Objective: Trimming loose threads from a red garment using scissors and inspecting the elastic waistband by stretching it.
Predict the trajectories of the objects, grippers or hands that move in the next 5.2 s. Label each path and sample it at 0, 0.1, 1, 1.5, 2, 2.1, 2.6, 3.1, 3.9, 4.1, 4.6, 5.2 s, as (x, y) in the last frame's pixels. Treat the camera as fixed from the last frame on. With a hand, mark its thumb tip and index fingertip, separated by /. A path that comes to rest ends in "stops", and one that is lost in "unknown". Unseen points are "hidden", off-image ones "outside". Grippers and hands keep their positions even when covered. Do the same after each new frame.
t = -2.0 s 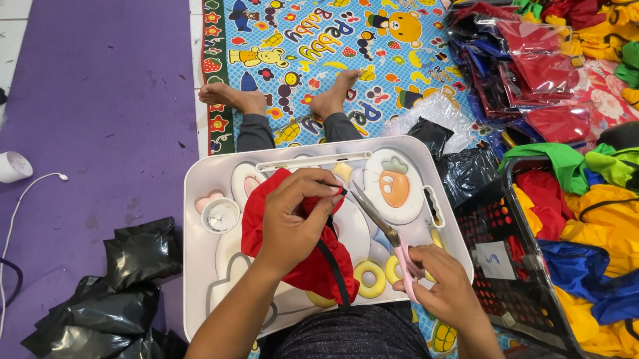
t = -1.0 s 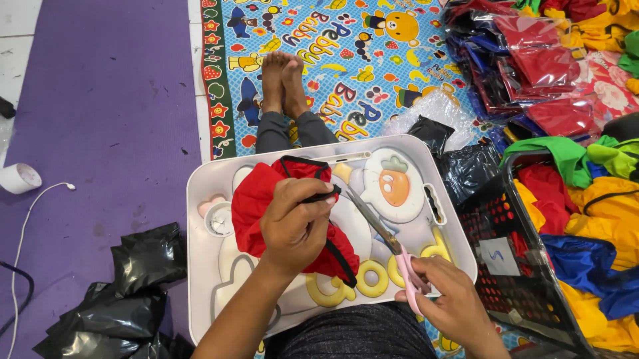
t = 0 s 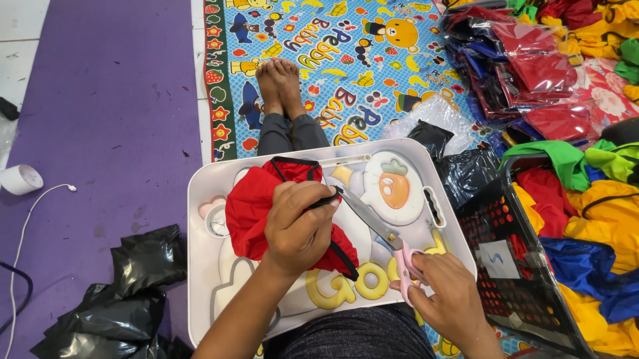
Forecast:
red garment with black trim: (286, 219) (285, 219) (285, 215) (285, 214) (277, 204) (276, 204) (276, 205) (276, 206) (276, 204) (275, 203) (275, 203) (280, 214)
pink-handled scissors: (393, 240) (393, 238) (392, 243) (411, 238) (404, 237) (405, 239) (405, 238) (408, 238) (405, 243) (405, 243) (407, 237) (402, 239)
left hand: (337, 199)/(332, 211) (336, 199)/(332, 211) (335, 201)/(332, 214) (339, 202)/(331, 212) (347, 209)/(342, 217) (347, 208)/(342, 218) (348, 212)/(343, 222) (348, 211)/(340, 226) (349, 212)/(341, 226) (348, 212)/(342, 225) (349, 214)/(342, 225) (336, 200)/(333, 211)
right hand: (410, 284)/(410, 261) (411, 284)/(412, 260) (410, 287)/(406, 267) (416, 294)/(426, 267) (427, 294)/(429, 264) (431, 296)/(430, 266) (434, 294)/(432, 264) (442, 296)/(437, 267) (432, 298)/(430, 267) (430, 298)/(427, 268) (432, 290)/(430, 263) (400, 287)/(417, 262)

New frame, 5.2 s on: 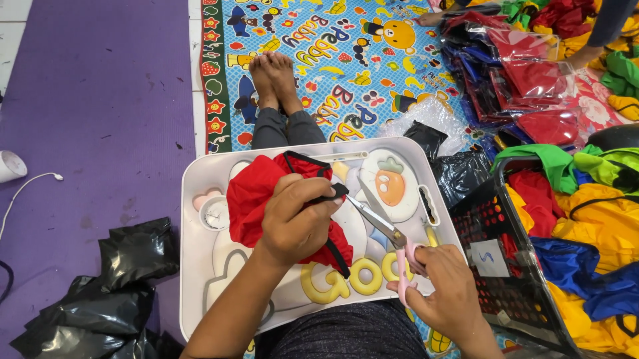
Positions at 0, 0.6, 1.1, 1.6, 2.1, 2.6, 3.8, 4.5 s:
red garment with black trim: (280, 207) (310, 249) (307, 255) (306, 255) (311, 252) (316, 248) (321, 245) (309, 250)
pink-handled scissors: (396, 237) (392, 237) (397, 237) (395, 239) (383, 242) (397, 235) (391, 237) (389, 238)
left hand: (336, 196)/(334, 206) (333, 203)/(334, 206) (335, 206)/(331, 205) (336, 210)/(337, 205) (338, 213)/(333, 204) (331, 197)/(325, 185) (317, 177)/(318, 167) (333, 196)/(319, 184)
right hand: (393, 284)/(411, 260) (403, 281)/(409, 259) (415, 279)/(417, 258) (400, 283)/(413, 261) (391, 286)/(394, 272) (384, 291)/(394, 266) (383, 287)/(402, 262) (398, 283)/(407, 261)

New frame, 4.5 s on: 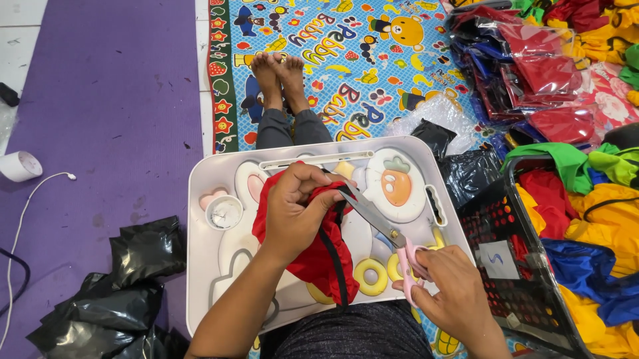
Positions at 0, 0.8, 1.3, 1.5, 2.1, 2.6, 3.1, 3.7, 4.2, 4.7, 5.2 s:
red garment with black trim: (315, 249) (316, 248) (317, 248) (317, 249) (318, 249) (319, 250) (320, 248) (334, 244) (336, 245) (327, 240) (324, 238)
pink-handled scissors: (396, 237) (398, 235) (402, 229) (403, 235) (395, 235) (396, 234) (410, 229) (404, 233) (392, 239) (416, 219) (406, 224)
left hand: (338, 195)/(325, 183) (340, 196)/(327, 185) (341, 196)/(331, 177) (340, 195)/(331, 181) (341, 200)/(334, 186) (341, 199)/(334, 186) (341, 200)/(334, 185) (329, 181)/(334, 173) (321, 175)/(325, 170) (312, 173)/(320, 170) (317, 177)/(317, 170)
right hand: (405, 283)/(414, 261) (411, 279)/(417, 258) (407, 273)/(416, 256) (403, 280)/(418, 260) (401, 277)/(411, 259) (409, 274)/(414, 257) (412, 271)/(419, 258) (406, 281)/(412, 265) (391, 285)/(404, 264) (421, 260)/(432, 244) (410, 256)/(426, 248)

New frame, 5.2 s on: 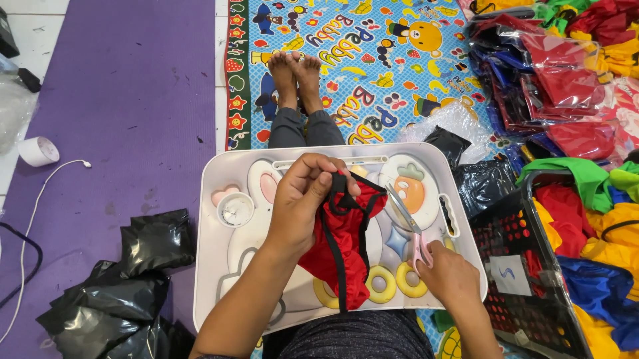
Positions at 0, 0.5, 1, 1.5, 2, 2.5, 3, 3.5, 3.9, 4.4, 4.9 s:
red garment with black trim: (335, 239) (339, 246) (334, 242) (327, 239) (326, 239) (325, 240) (327, 244) (326, 243) (326, 243) (326, 246) (327, 251)
pink-handled scissors: (414, 229) (430, 223) (394, 236) (400, 240) (409, 237) (405, 239) (408, 235) (408, 235) (411, 237) (428, 216) (416, 226)
left hand: (331, 178)/(331, 171) (326, 172)/(329, 169) (336, 183)/(330, 176) (340, 196)/(320, 183) (339, 198)/(322, 183) (340, 198)/(319, 181) (342, 201)/(320, 181) (342, 202)/(321, 180) (343, 201)/(321, 178) (339, 191)/(347, 181) (349, 190)/(350, 186)
right hand: (417, 262)/(434, 255) (423, 273)/(436, 249) (401, 289)/(409, 263) (416, 293)/(419, 262) (427, 281)/(429, 255) (418, 282)/(424, 258) (415, 276)/(426, 254) (417, 274)/(427, 252) (418, 277)/(425, 255) (437, 265)/(441, 239) (422, 262)/(434, 254)

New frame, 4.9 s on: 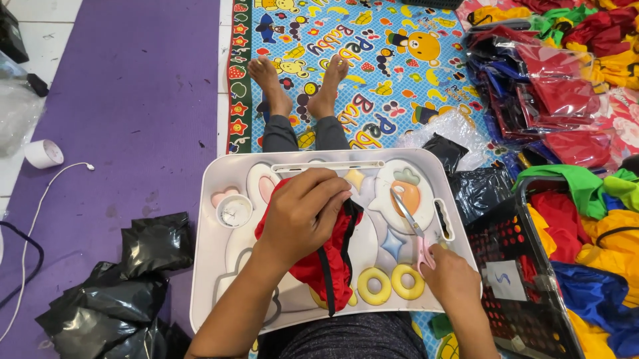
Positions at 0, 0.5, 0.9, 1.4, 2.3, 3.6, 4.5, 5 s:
red garment with black trim: (321, 251) (332, 258) (340, 232) (318, 207) (318, 237) (350, 236) (346, 218) (348, 205)
pink-handled scissors: (416, 229) (396, 194) stops
left hand: (345, 191)/(345, 187) (365, 206)/(367, 197) (323, 209)/(338, 199) (252, 175)/(247, 192) (247, 190)/(253, 201) (374, 209)/(372, 203) (353, 184)/(361, 181) (353, 179)/(361, 178)
right hand: (422, 266)/(434, 258) (400, 243)/(408, 222) (400, 200)/(397, 202) (410, 196)/(409, 197) (404, 208)/(399, 211) (382, 205)/(372, 210) (379, 176)/(369, 179) (387, 169)/(385, 167)

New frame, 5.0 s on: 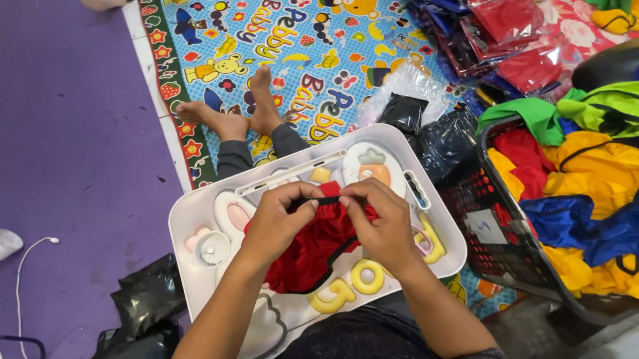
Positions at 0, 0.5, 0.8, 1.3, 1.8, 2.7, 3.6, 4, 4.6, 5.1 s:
red garment with black trim: (315, 239) (341, 257) (347, 266) (343, 280) (336, 296) (337, 289) (346, 272) (351, 278) (351, 286) (348, 286)
pink-handled scissors: (367, 197) (367, 197) (367, 197) (367, 197) (367, 197) (367, 197) (367, 197) (398, 222) (406, 252) (389, 260)
left hand: (315, 206)/(324, 200) (345, 223)/(351, 212) (349, 235)/(356, 227) (341, 245)/(348, 240) (339, 254)/(346, 248) (335, 255)/(342, 248) (318, 221)/(327, 215) (321, 224)/(331, 218) (326, 234)/(339, 223) (325, 236)/(337, 227)
right hand: (342, 195)/(340, 194) (359, 217)/(356, 216) (362, 228)/(359, 229) (360, 234)/(355, 239) (351, 243)/(352, 251) (358, 233)/(357, 230) (402, 242)/(411, 229) (408, 249)/(410, 238) (403, 298)/(406, 253) (394, 289)/(398, 258)

